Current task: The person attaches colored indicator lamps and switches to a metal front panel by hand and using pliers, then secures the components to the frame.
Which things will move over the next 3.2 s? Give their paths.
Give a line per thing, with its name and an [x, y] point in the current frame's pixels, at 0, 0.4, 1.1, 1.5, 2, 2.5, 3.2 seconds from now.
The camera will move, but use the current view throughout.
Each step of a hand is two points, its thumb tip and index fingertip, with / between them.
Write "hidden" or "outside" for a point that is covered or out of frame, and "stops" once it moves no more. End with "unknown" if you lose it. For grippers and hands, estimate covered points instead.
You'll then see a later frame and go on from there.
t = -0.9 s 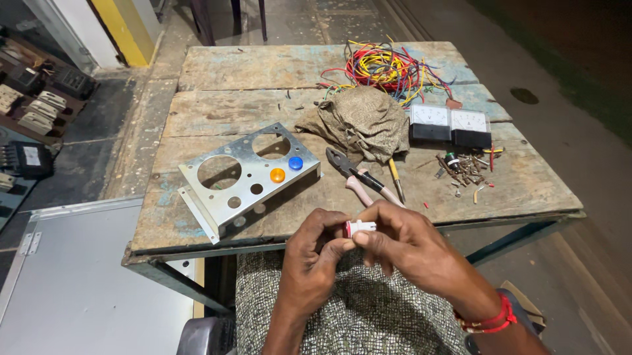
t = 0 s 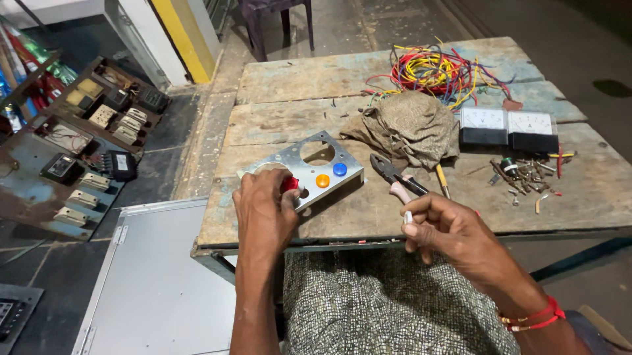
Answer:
metal front panel with holes: [300, 176] [300, 176] [305, 173] [298, 173] [377, 202] [397, 223] [399, 227]
red indicator lamp with white body: [290, 183] [293, 185] [306, 190] [300, 184] [352, 209] [370, 235] [374, 239]
small white plastic lock nut: [408, 217] [404, 219] [390, 226] [377, 228] [377, 222] [375, 237] [373, 237]
left hand: [292, 193]/[289, 177] [298, 194]/[291, 180] [301, 216]/[300, 186] [304, 208]/[299, 176] [335, 231]/[339, 202] [360, 247]/[364, 229] [356, 249]/[369, 235]
right hand: [408, 228]/[403, 218] [405, 228]/[399, 219] [390, 234]/[386, 227] [374, 239]/[373, 228] [372, 236]/[376, 214] [376, 249]/[376, 224] [373, 258]/[389, 233]

